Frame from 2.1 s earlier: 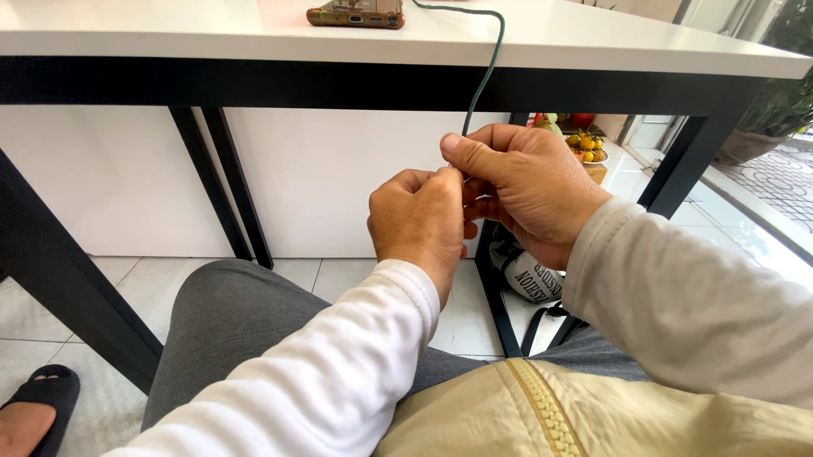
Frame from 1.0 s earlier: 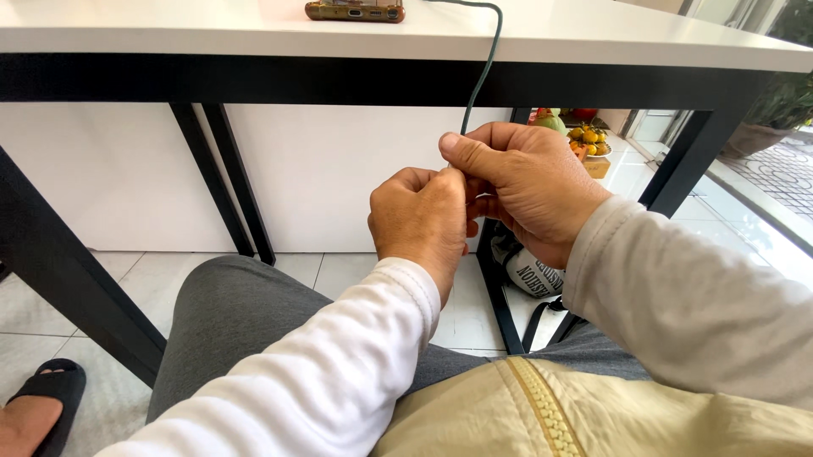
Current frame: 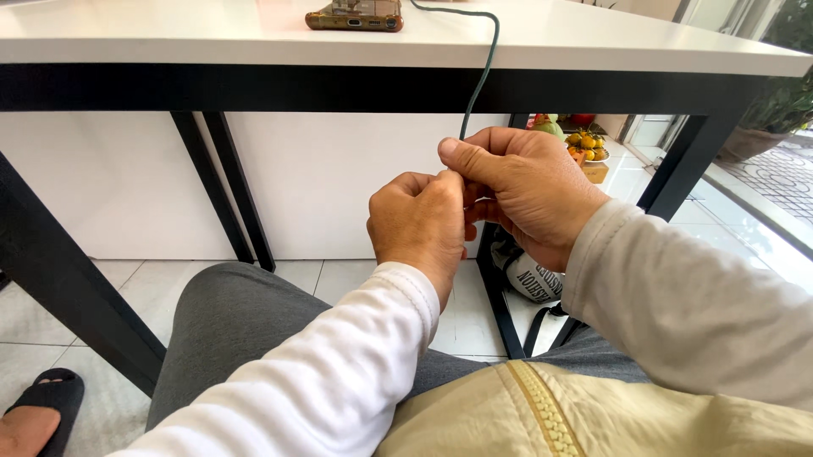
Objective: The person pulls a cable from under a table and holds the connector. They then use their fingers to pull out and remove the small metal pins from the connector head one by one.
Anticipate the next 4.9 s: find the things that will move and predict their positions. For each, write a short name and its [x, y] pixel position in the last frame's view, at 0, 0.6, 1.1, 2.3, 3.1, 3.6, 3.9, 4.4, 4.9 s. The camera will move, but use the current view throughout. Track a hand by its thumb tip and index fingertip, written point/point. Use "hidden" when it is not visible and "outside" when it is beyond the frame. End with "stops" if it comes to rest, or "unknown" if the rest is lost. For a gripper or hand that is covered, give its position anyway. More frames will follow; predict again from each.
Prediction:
dark green charging cable: [485, 74] [485, 74] [485, 75] [491, 73] [495, 72] [504, 67] [515, 64] [502, 70] [487, 72]
left hand: [452, 168]/[459, 196] [455, 170]/[460, 195] [453, 171]/[461, 196] [457, 164]/[461, 195] [460, 172]/[461, 195] [430, 167]/[460, 200] [430, 174]/[453, 177] [462, 184]/[475, 184] [466, 173]/[474, 196]
right hand: [449, 141]/[447, 164] [450, 141]/[449, 163] [451, 141]/[449, 164] [454, 138]/[451, 160] [455, 140]/[455, 160] [465, 127]/[466, 148] [471, 131]/[468, 140] [476, 141]/[466, 138] [467, 150]/[459, 147]

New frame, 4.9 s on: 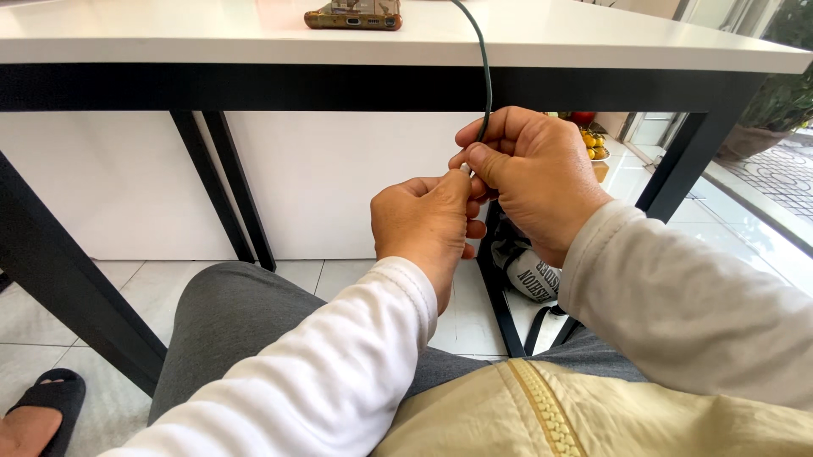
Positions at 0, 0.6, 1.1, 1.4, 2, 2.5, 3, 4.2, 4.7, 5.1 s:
dark green charging cable: [488, 71] [492, 68] [521, 71] [516, 75] [511, 79] [507, 74] [505, 68] [510, 62] [516, 60] [525, 59]
left hand: [467, 173]/[475, 196] [446, 188]/[456, 208] [432, 152]/[467, 178] [468, 159]/[476, 179] [477, 154]/[474, 190] [472, 153]/[471, 188] [471, 152]/[473, 189] [459, 185]/[463, 171] [472, 168]/[478, 175] [479, 162]/[472, 176]
right hand: [468, 149]/[460, 146] [472, 137]/[466, 135] [492, 129]/[482, 124] [486, 133]/[478, 129] [482, 136]/[473, 133] [480, 135]/[472, 133] [481, 135]/[471, 132] [483, 130]/[480, 132] [478, 123]/[481, 138] [481, 121]/[486, 137]

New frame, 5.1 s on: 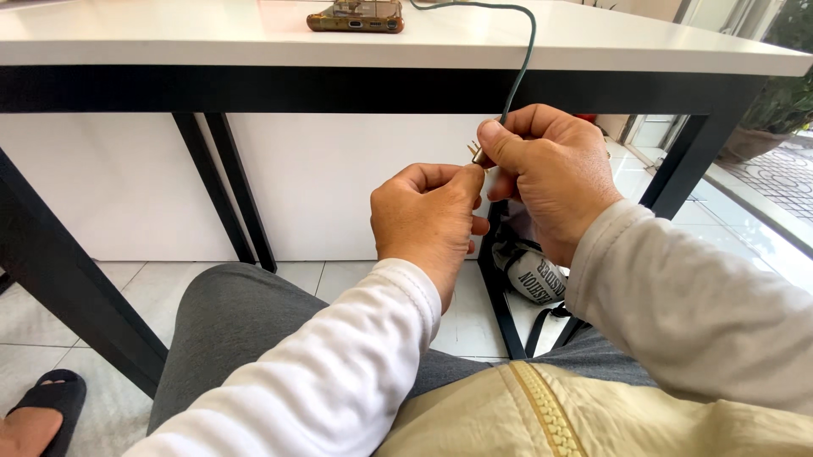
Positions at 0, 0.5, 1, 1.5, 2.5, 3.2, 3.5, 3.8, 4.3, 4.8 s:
bunch of small metal pins on a ring: [474, 149] [474, 152] [477, 152] [476, 155] [476, 152] [475, 150] [476, 151] [482, 155] [475, 150] [485, 160]
left hand: [480, 166]/[474, 180] [495, 182]/[446, 147] [500, 173]/[442, 149] [493, 172]/[436, 157] [486, 174]/[448, 162] [489, 172]/[450, 149] [483, 173]/[449, 156] [473, 160]/[446, 151] [487, 169]/[451, 151] [464, 171]/[453, 150]
right hand: [483, 125]/[488, 141] [483, 130]/[490, 142] [496, 123]/[498, 139] [493, 127]/[498, 145] [495, 126]/[499, 141] [490, 126]/[497, 143] [494, 124]/[498, 139] [496, 122]/[503, 137] [493, 126]/[499, 141] [503, 116]/[515, 134]

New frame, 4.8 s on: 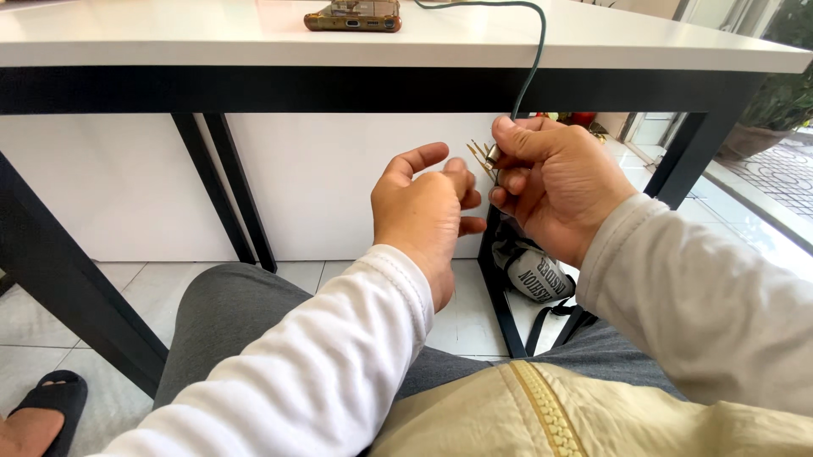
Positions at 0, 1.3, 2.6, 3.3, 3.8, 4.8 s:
dark green charging cable: [536, 63] [534, 64] [531, 68] [521, 68] stops
left hand: [463, 170]/[452, 150] [472, 170]/[448, 150] [461, 171]/[454, 157] [491, 179]/[456, 151] [491, 178]/[461, 152] [491, 170]/[455, 150]
right hand: [502, 115]/[514, 133] [501, 117]/[515, 136] [502, 122]/[516, 143] [493, 127]/[498, 147] stops

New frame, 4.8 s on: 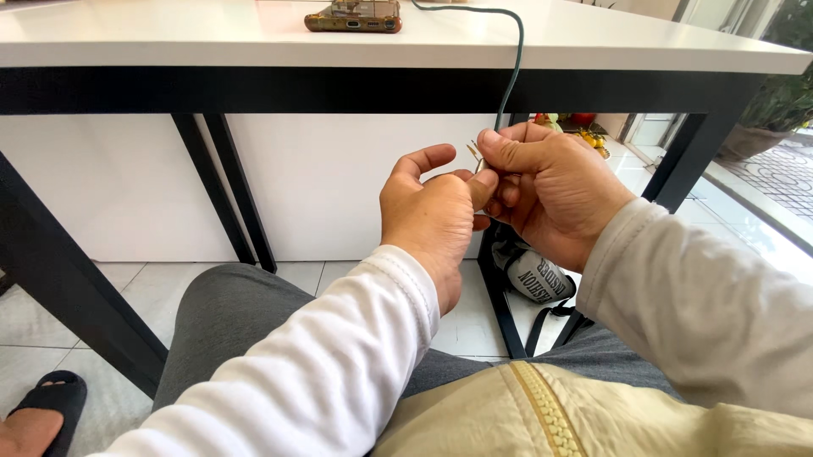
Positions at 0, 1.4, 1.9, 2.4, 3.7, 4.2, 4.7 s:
dark green charging cable: [517, 69] [527, 69] [514, 73] [510, 72] [509, 77] [482, 82] [456, 83]
left hand: [490, 171]/[454, 151] [484, 173]/[494, 184] [479, 168]/[479, 195] [480, 170]/[480, 198] [455, 182]/[475, 197] [485, 164]/[492, 172] [480, 158]/[487, 171]
right hand: [490, 131]/[492, 147] [498, 128]/[508, 143] [485, 137]/[503, 146] [481, 141]/[497, 149] [480, 165]/[462, 170] [474, 215]/[460, 207] [491, 211]/[494, 220]

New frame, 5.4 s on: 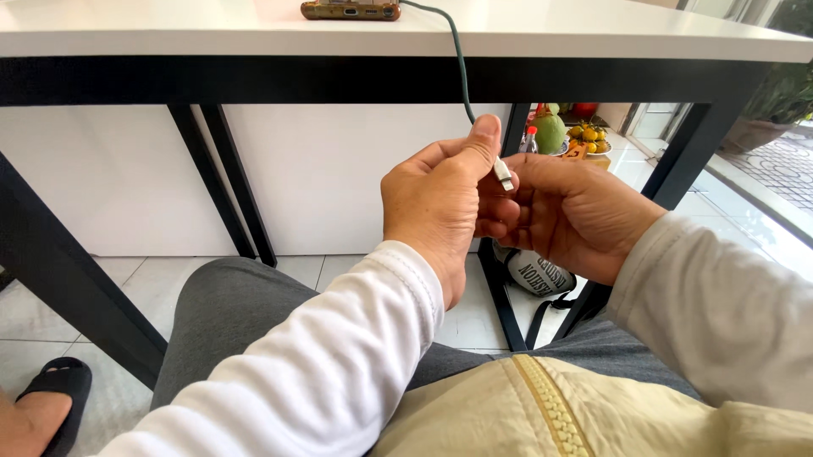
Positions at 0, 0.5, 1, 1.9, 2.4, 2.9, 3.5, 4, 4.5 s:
dark green charging cable: [462, 71] [458, 80] [455, 84] [448, 86] [445, 85] [480, 59] [491, 61] [485, 60] [484, 61]
bunch of small metal pins on a ring: [491, 183] [495, 212] [485, 149] [484, 147] [482, 145] [480, 135] [482, 141] stops
left hand: [492, 119]/[499, 156] [480, 138]/[482, 170] [476, 145]/[489, 173] [472, 160]/[501, 168] [468, 157]/[492, 163] [492, 140]/[496, 164] [489, 166]/[494, 171] [482, 158]/[488, 167] [484, 155]/[489, 166]
right hand: [505, 159]/[496, 178] [501, 158]/[503, 175] [499, 158]/[497, 178] [498, 175]/[499, 185] [515, 149]/[525, 188] [500, 170]/[491, 195] [491, 190]/[484, 201] [493, 185]/[488, 190] [489, 180]/[483, 187]

